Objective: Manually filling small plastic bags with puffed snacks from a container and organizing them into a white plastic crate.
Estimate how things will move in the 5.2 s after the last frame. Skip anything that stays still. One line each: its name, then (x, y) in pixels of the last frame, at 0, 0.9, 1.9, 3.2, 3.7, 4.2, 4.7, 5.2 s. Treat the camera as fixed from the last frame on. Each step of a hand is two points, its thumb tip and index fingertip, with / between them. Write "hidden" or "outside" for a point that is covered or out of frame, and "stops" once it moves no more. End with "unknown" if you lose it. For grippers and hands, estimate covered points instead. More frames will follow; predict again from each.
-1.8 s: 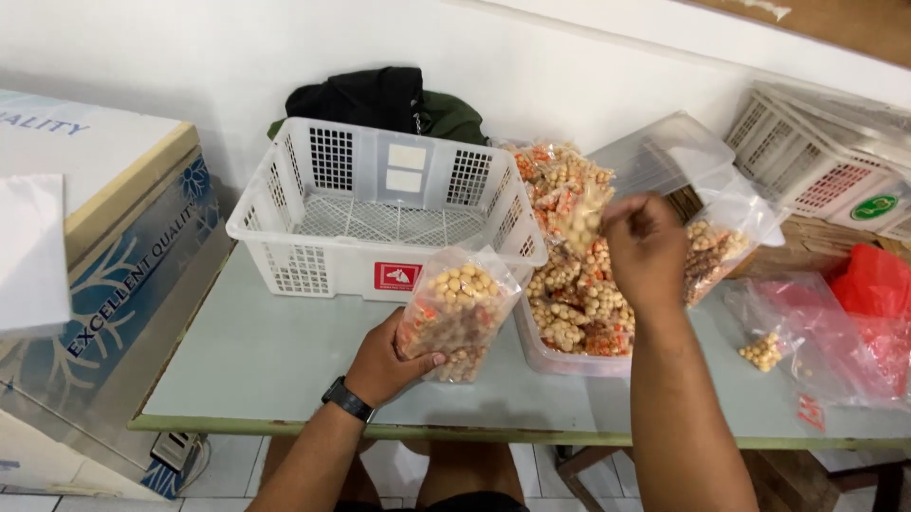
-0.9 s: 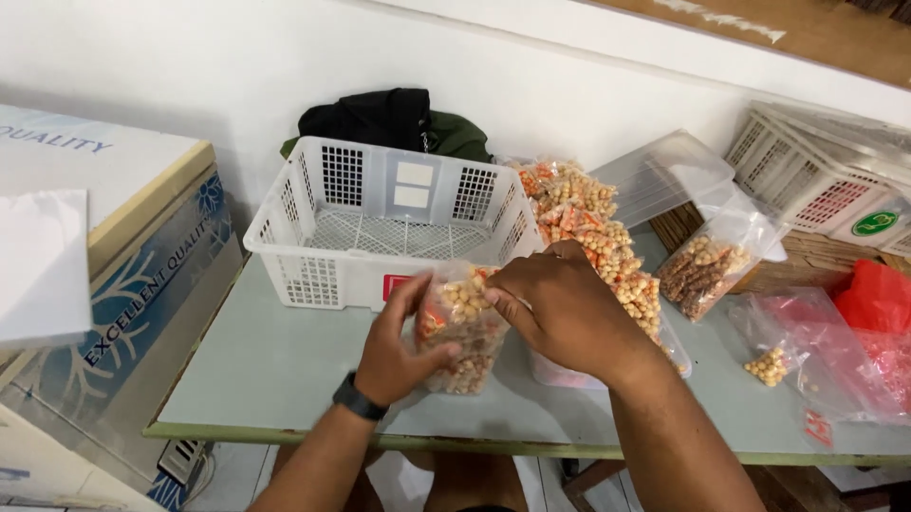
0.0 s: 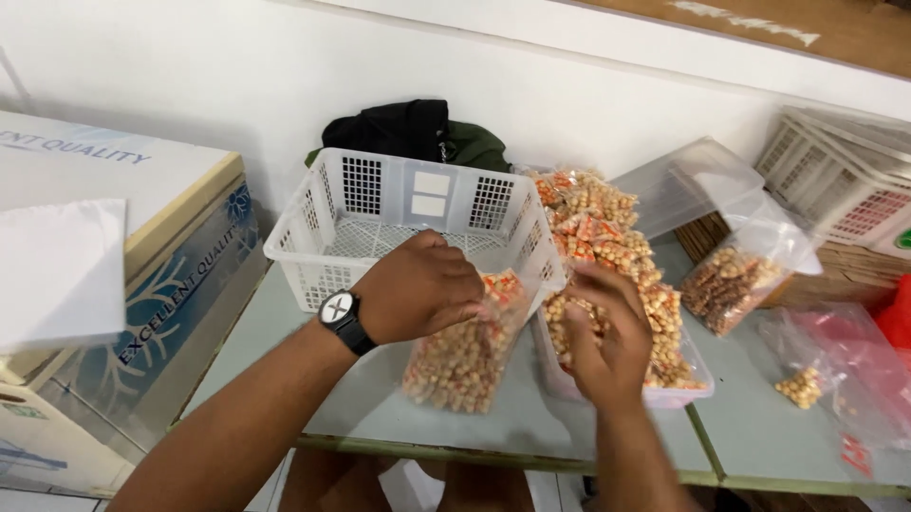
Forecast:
large clear bag filled with snack packets: (464, 346) (365, 135) (345, 199) (343, 181) stops
stack of empty plastic bags: (60, 273) (60, 273) (60, 273) (60, 273) (60, 273) (50, 274) (42, 255) (24, 252)
left hand: (483, 312)/(474, 297) (397, 45)/(381, 45) (367, 151)/(352, 151) (451, 385)/(448, 348) (393, 360)/(391, 343) (87, 351)/(89, 293) (21, 316)/(40, 286) (47, 318)/(10, 277)
right hand: (568, 304)/(564, 288) (453, 414)/(446, 416) (337, 232)/(347, 207) (474, 399)/(478, 394) (478, 400)/(487, 367) (471, 400)/(478, 370) stops

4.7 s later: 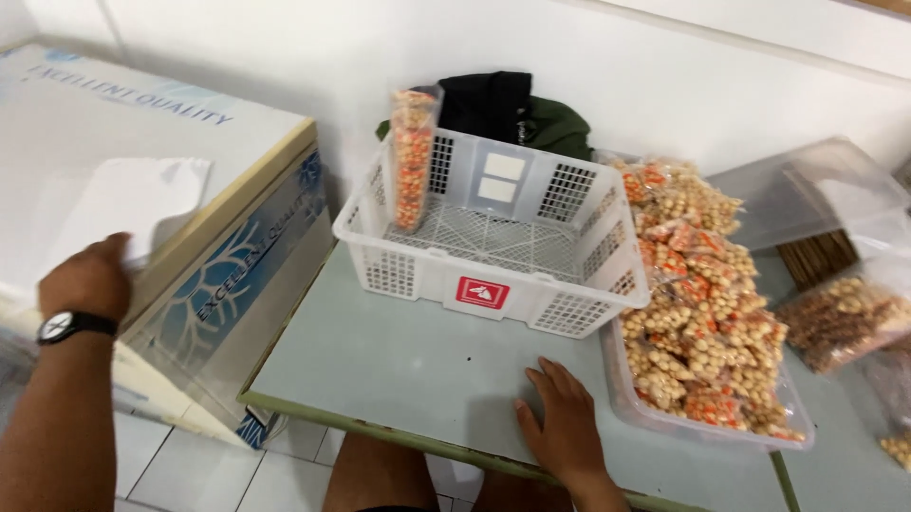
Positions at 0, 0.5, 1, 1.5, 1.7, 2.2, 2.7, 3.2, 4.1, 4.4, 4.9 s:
stack of empty plastic bags: (131, 210) (116, 204) (114, 209) (100, 213) (104, 208) (143, 209) (416, 367) (501, 360) (597, 202) (602, 191) (606, 214)
left hand: (112, 264)/(129, 236) (135, 266)/(105, 225) (121, 274)/(117, 250) (131, 250)/(132, 259) (128, 261)/(124, 252) (85, 221)/(84, 216) (445, 471)/(455, 448) (483, 487)/(508, 462) (561, 184)/(544, 192) (551, 171)/(549, 186) (593, 197)/(573, 223)
right hand: (519, 402)/(527, 371) (521, 406)/(529, 376) (519, 402)/(527, 372) (524, 403)/(532, 372) (524, 403)/(533, 375) (520, 405)/(524, 376) (478, 395)/(434, 404) (535, 415)/(513, 424) (614, 186)/(613, 181) (617, 189)/(618, 186) (607, 208)/(614, 208)

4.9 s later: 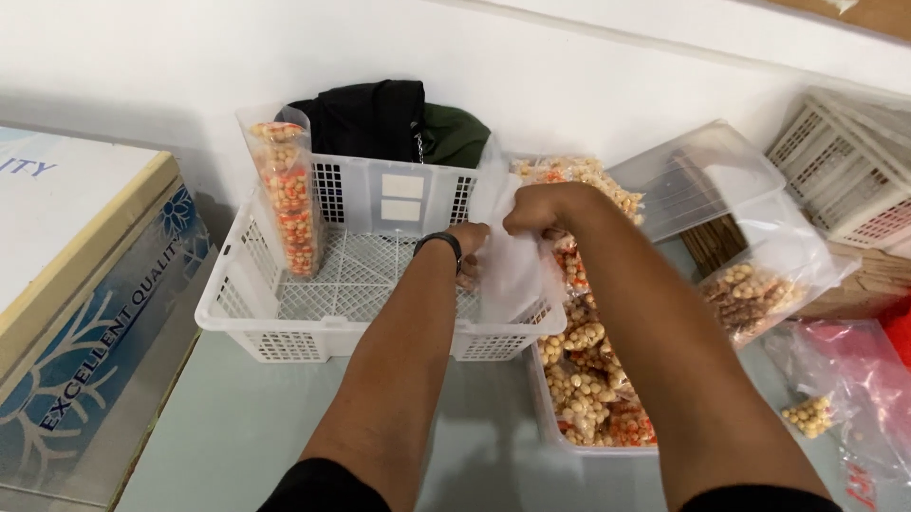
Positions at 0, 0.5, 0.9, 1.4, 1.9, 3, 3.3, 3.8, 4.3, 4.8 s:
single clear plastic bag: hidden hidden hidden (526, 213) (633, 199) outside outside outside outside outside
left hand: (495, 229)/(482, 251) (503, 233)/(489, 256) (498, 271)/(478, 277) (498, 278)/(478, 273) (503, 236)/(487, 205) outside outside outside outside outside
right hand: (513, 235)/(522, 230) (498, 224)/(524, 232) (516, 227)/(522, 206) (530, 201)/(532, 207) (716, 209)/(744, 220) outside (309, 505)/(295, 484) (317, 425)/(319, 380) (313, 415)/(318, 373) outside

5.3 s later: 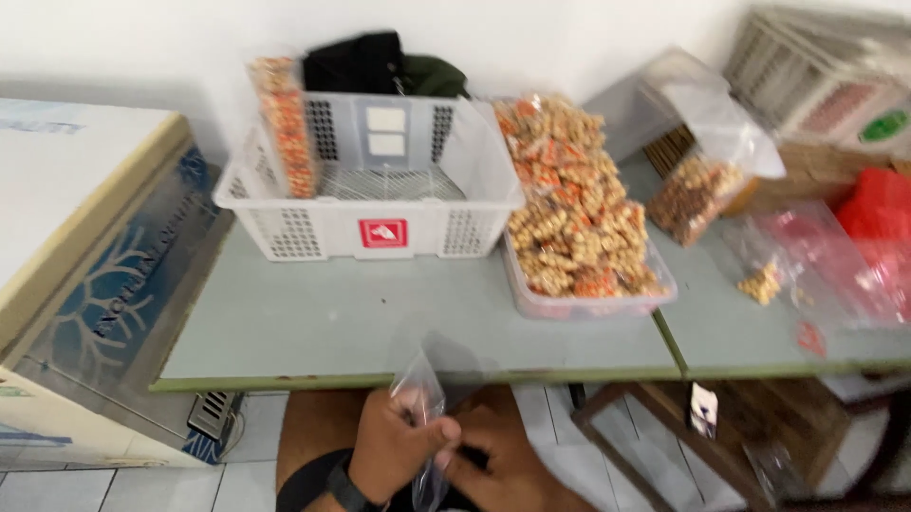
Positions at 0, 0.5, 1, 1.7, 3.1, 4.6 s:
single clear plastic bag: (424, 420) (487, 386) (535, 398) (508, 413) (465, 447) (459, 328)
left hand: (457, 427)/(412, 438) (471, 403)/(442, 419) (491, 395)/(477, 393) (554, 482)/(558, 477) (417, 411)/(431, 416) (375, 273)/(387, 264)
right hand: (434, 451)/(438, 452) (548, 427)/(548, 439) (491, 492)/(500, 511) (578, 458)/(513, 394) (490, 496)/(452, 477) (422, 328)/(411, 292)

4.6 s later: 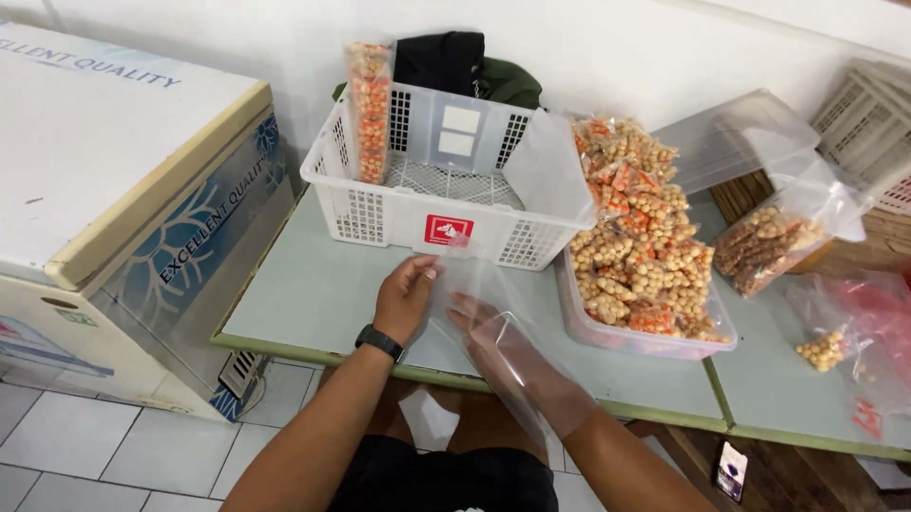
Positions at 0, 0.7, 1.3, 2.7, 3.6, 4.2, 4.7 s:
single clear plastic bag: (501, 341) (522, 348) (526, 349) (520, 324) (516, 322) (511, 317) (517, 314)
left hand: (428, 271)/(440, 264) (438, 279)/(447, 281) (439, 279)/(448, 282) (430, 260)/(439, 260) (440, 268)/(443, 272) (437, 265)/(445, 267) (431, 251)/(439, 252)
right hand: (465, 335)/(459, 297) (474, 342)/(449, 326) (504, 303)/(467, 309) (487, 338)/(467, 313) (481, 340)/(461, 322) (472, 335)/(446, 319) (472, 312)/(454, 282)

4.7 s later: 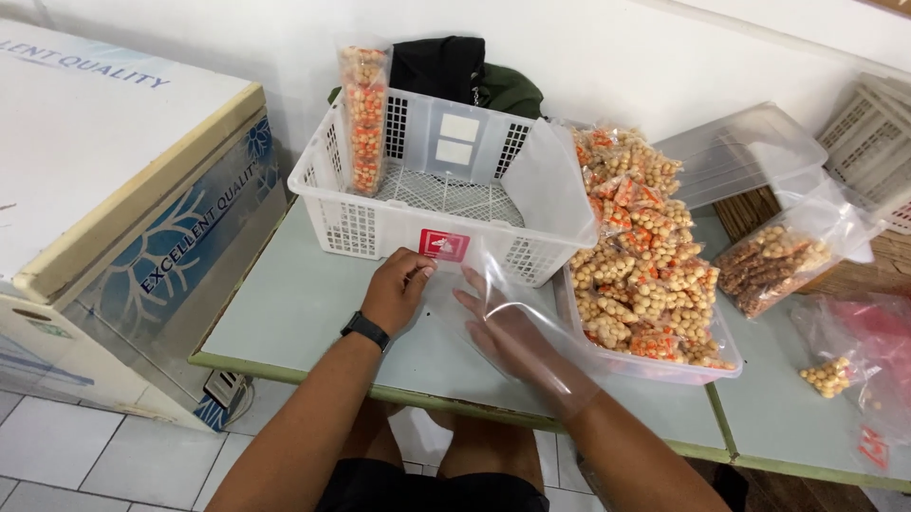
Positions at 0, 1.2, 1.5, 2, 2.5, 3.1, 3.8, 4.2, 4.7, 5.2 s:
single clear plastic bag: (515, 333) (499, 344) (503, 343) (499, 338) (497, 336) (491, 333) (496, 336) (499, 340) (497, 334) (498, 344)
small packet of orange puffed snacks: hidden hidden hidden hidden hidden hidden (594, 334) (595, 332) (607, 422) (490, 350)
right hand: (468, 329)/(450, 298) (451, 350)/(441, 319) (449, 355)/(437, 317) (484, 355)/(456, 333) (478, 358)/(460, 324) (560, 416)/(535, 391) (622, 319)/(619, 314) (610, 329)/(608, 328) (652, 430)/(645, 436) (550, 419)/(534, 393)

